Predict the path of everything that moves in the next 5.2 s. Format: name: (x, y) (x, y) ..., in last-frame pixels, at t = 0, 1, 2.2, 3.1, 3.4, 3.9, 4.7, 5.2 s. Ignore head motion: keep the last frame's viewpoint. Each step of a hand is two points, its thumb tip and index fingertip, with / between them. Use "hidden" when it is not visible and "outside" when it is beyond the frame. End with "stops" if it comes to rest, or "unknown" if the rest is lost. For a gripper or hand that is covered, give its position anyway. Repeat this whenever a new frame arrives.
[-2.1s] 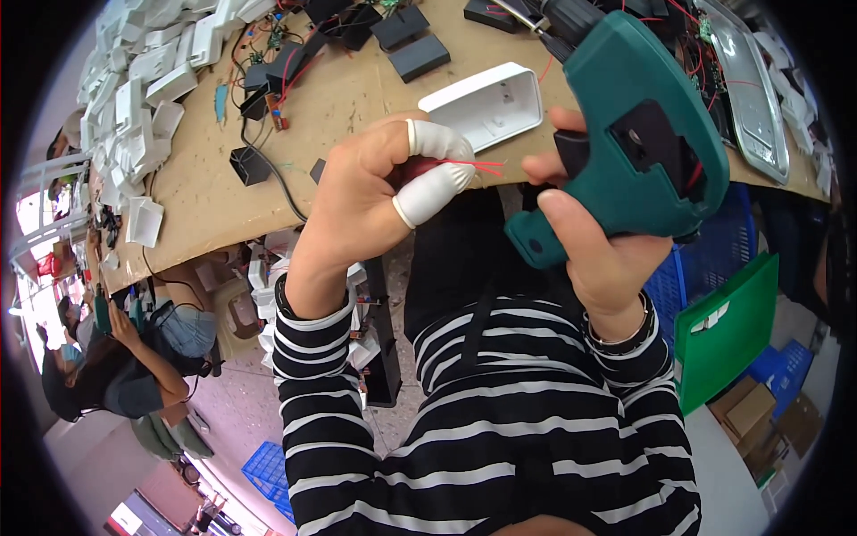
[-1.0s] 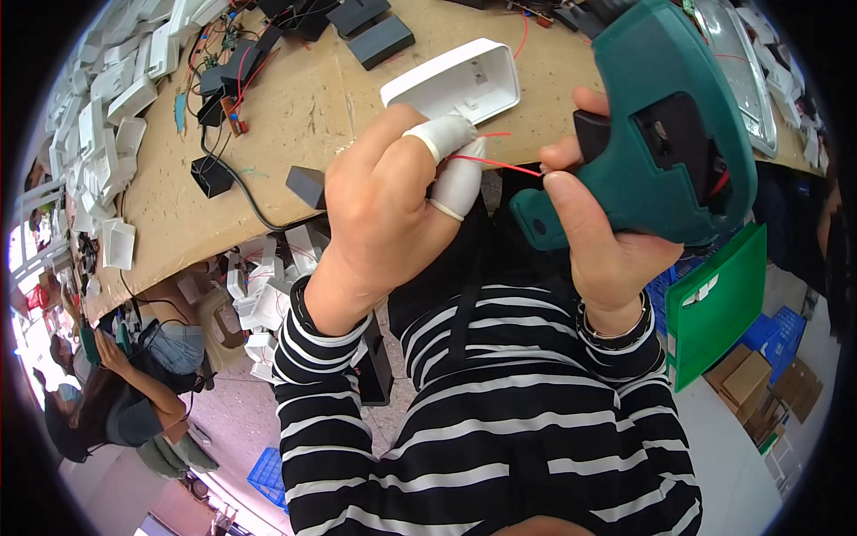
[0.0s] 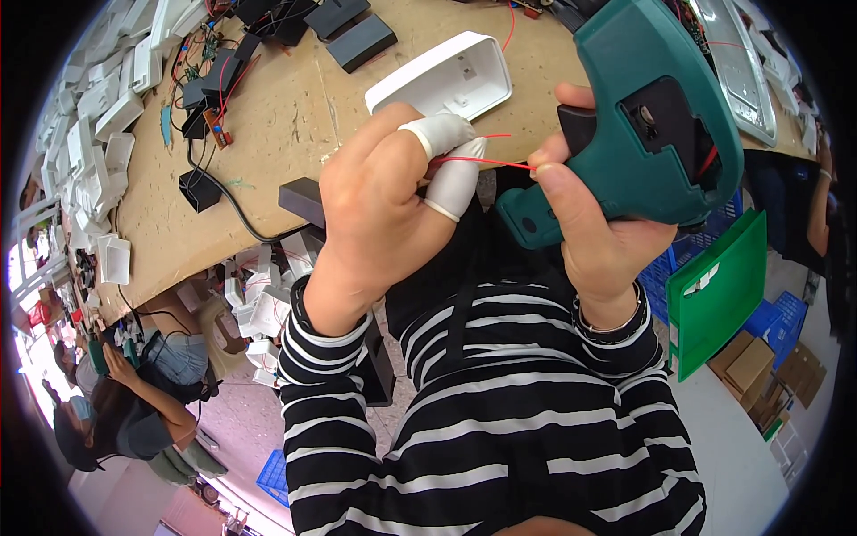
teal soldering gun: (649, 118) (660, 154) (649, 144) (717, 192) (691, 288) (629, 288) (616, 239) (617, 235)
small circuit board with red wires: (453, 159) (452, 176) (447, 168) (441, 117) (437, 99) (444, 73) (452, 66) (452, 67)
left hand: (468, 149)/(461, 135) (470, 183)/(466, 169) (481, 179)/(477, 160) (435, 122)/(427, 108) (434, 100)/(428, 89) (445, 93)/(434, 82) (448, 83)/(435, 81) (452, 84)/(433, 82)
right hand: (549, 165)/(599, 92) (550, 192)/(580, 120) (540, 180)/(574, 107) (633, 210)/(679, 146) (625, 310)/(651, 247) (569, 318)/(577, 295) (557, 299)/(569, 235) (558, 296)/(575, 235)

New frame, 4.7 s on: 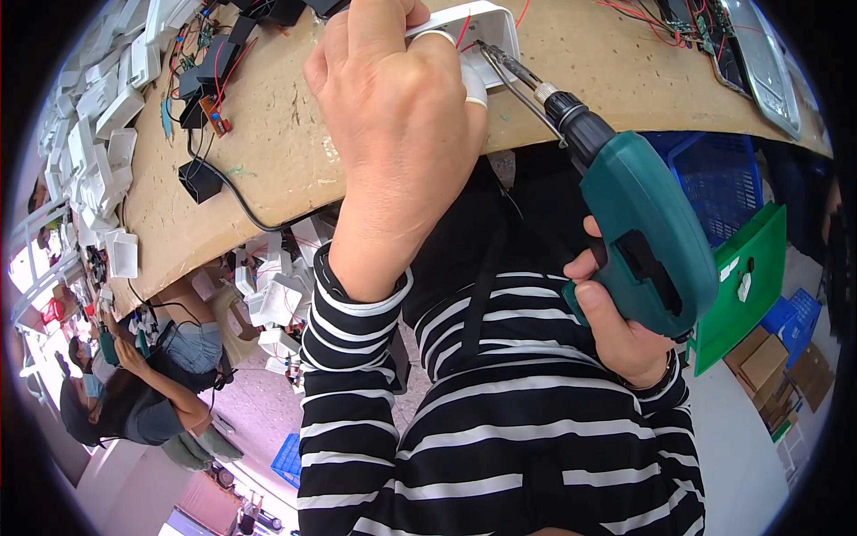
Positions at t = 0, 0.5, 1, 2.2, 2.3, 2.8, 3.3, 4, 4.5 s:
left hand: (459, 55)/(445, 53) (463, 56)/(442, 55) (492, 45)/(465, 42) (459, 54)/(441, 54) (459, 55)/(442, 54) (481, 48)/(459, 47) (466, 56)/(440, 53) stops
right hand: (581, 293)/(596, 224) (582, 291)/(602, 224) (575, 282)/(601, 246) (577, 294)/(603, 225) stops

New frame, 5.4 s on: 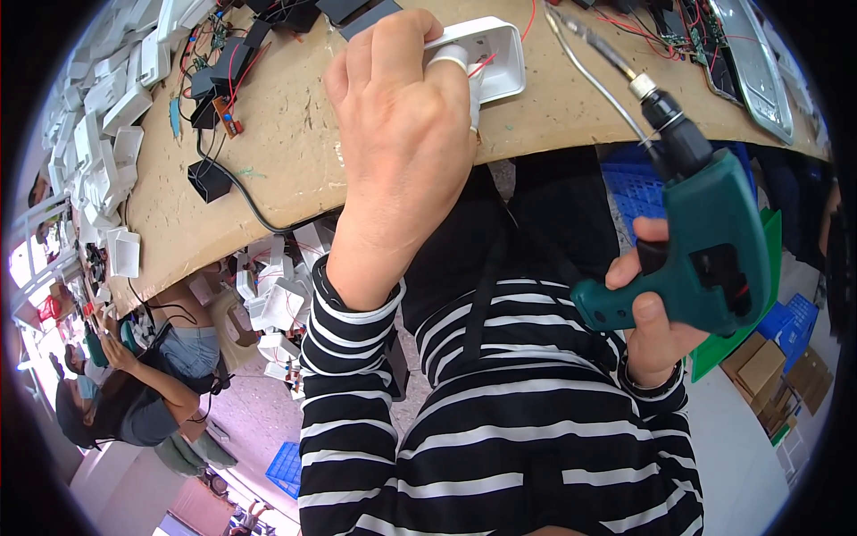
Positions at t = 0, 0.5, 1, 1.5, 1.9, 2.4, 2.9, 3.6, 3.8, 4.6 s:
teal soldering gun: (712, 241) (637, 94) (620, 78) (713, 139) (704, 258) (683, 261) (679, 263) (665, 237) (667, 226) (656, 232)
small circuit board with red wires: (479, 67) (492, 106) (477, 87) (476, 70) (476, 58) (475, 54) (477, 56) (482, 54) (483, 55) hidden
left hand: (460, 81)/(449, 65) (472, 105)/(479, 81) (470, 126)/(482, 109) (460, 96)/(457, 77) (466, 74)/(444, 68) (458, 78)/(447, 68) (461, 78)/(450, 71) stops
right hand: (643, 292)/(676, 210) (648, 158)/(579, 54) (628, 125)/(553, 65) (694, 221)/(657, 105) (651, 317)/(654, 229) (619, 330)/(633, 241) (612, 330)/(628, 243) (599, 307)/(622, 217) (600, 297)/(628, 206) (596, 282)/(609, 258)

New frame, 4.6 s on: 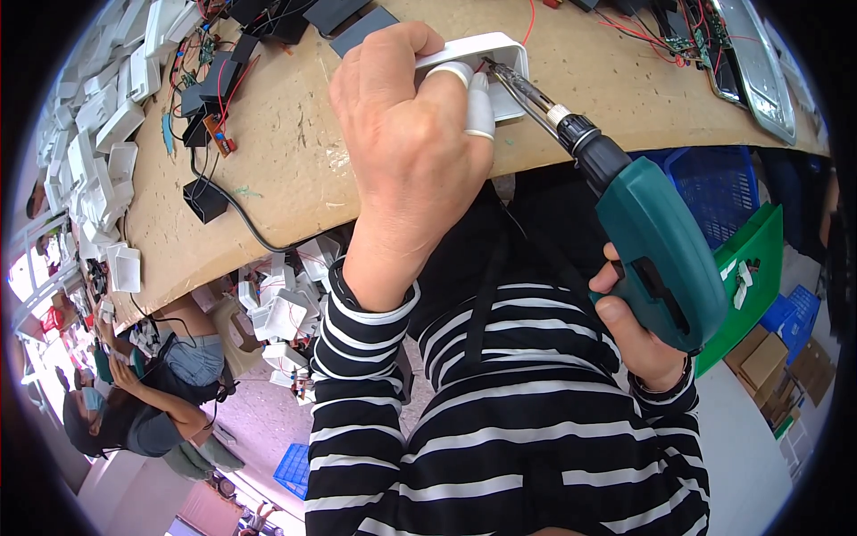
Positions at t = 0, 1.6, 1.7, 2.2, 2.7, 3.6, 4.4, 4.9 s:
teal soldering gun: (659, 248) (654, 252) (654, 252) (685, 292) (710, 291) (728, 272) (719, 231) (732, 228)
white plastic case: hidden hidden (465, 75) (464, 78) (445, 108) (272, 328) hidden hidden
white plastic case: (125, 268) (125, 268) (125, 268) (125, 268) (125, 268) (125, 268) (125, 257) (382, 119)
small circuit board with red wires: hidden hidden (482, 64) (482, 67) (456, 102) hidden hidden hidden
right hand: (598, 297)/(611, 273) (589, 297)/(602, 270) (589, 297)/(602, 270) (608, 334)/(640, 263) (630, 348)/(661, 255) (673, 303)/(710, 220) (657, 272)/(691, 179) (676, 271)/(710, 180)

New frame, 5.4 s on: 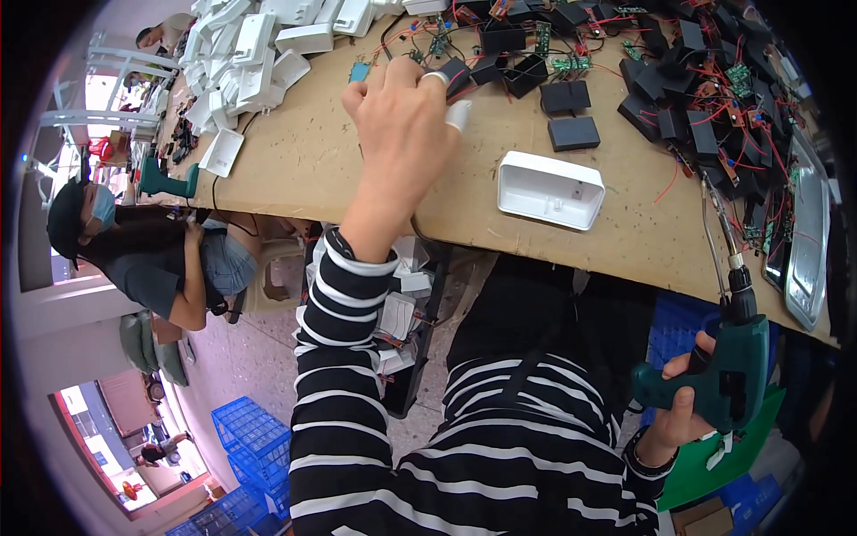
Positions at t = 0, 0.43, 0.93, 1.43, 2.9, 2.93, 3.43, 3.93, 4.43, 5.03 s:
teal soldering gun: (732, 368) (733, 363) (728, 305) (733, 306) (705, 289) (706, 287) (695, 290) (697, 272) (653, 238) (679, 275)
white plastic case: (550, 190) (550, 190) (550, 190) (550, 190) (550, 190) (550, 190) (550, 190) (550, 190) (550, 192) (580, 211)
small circuit board with red wires: (432, 106) (440, 90) (366, 133) (473, 251) (608, 319) (606, 317) (582, 321) (543, 269) (535, 225) (589, 248)
left hand: (443, 104)/(444, 90) (419, 100)/(418, 87) (353, 92)/(349, 72) (462, 254)/(465, 229) (592, 324)/(602, 307) (590, 322)/(597, 305) (573, 330)/(576, 310) (537, 278)/(532, 263) (532, 230)/(531, 213) (568, 254)/(574, 241)
right hand: (688, 386)/(723, 339) (687, 379)/(727, 331) (688, 353)/(718, 281) (658, 356)/(719, 272) (632, 318)/(676, 256) (630, 319)/(678, 258) (613, 317)/(664, 260) (628, 303)/(673, 233) (629, 277)/(637, 199) (648, 318)/(664, 235)

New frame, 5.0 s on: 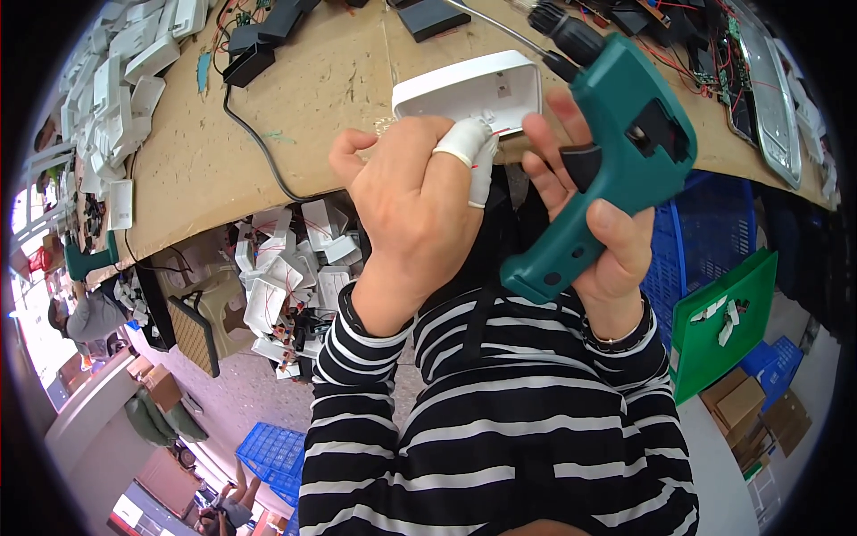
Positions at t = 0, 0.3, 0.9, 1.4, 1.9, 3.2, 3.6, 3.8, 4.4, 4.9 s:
teal soldering gun: (632, 134) (727, 237) (667, 298) (658, 276) (653, 259) (652, 260) (656, 263) (653, 261) (690, 292) (643, 113)
small circuit board with red wires: (495, 134) (494, 114) (494, 95) stops
left hand: (474, 151)/(473, 131) (471, 128)/(464, 126) (476, 110)/(467, 99) (479, 107)/(469, 95) (479, 107)/(471, 93) (480, 107)/(471, 93) (480, 107)/(471, 92) (480, 108)/(471, 94) (477, 111)/(470, 100) (478, 115)/(469, 112)
right hand: (607, 199)/(595, 94) (666, 298)/(672, 191) (607, 342)/(626, 275) (603, 324)/(623, 255) (598, 311)/(617, 242) (594, 315)/(614, 253) (594, 322)/(615, 255) (593, 320)/(616, 253) (614, 342)/(651, 259) (657, 163)/(597, 87)

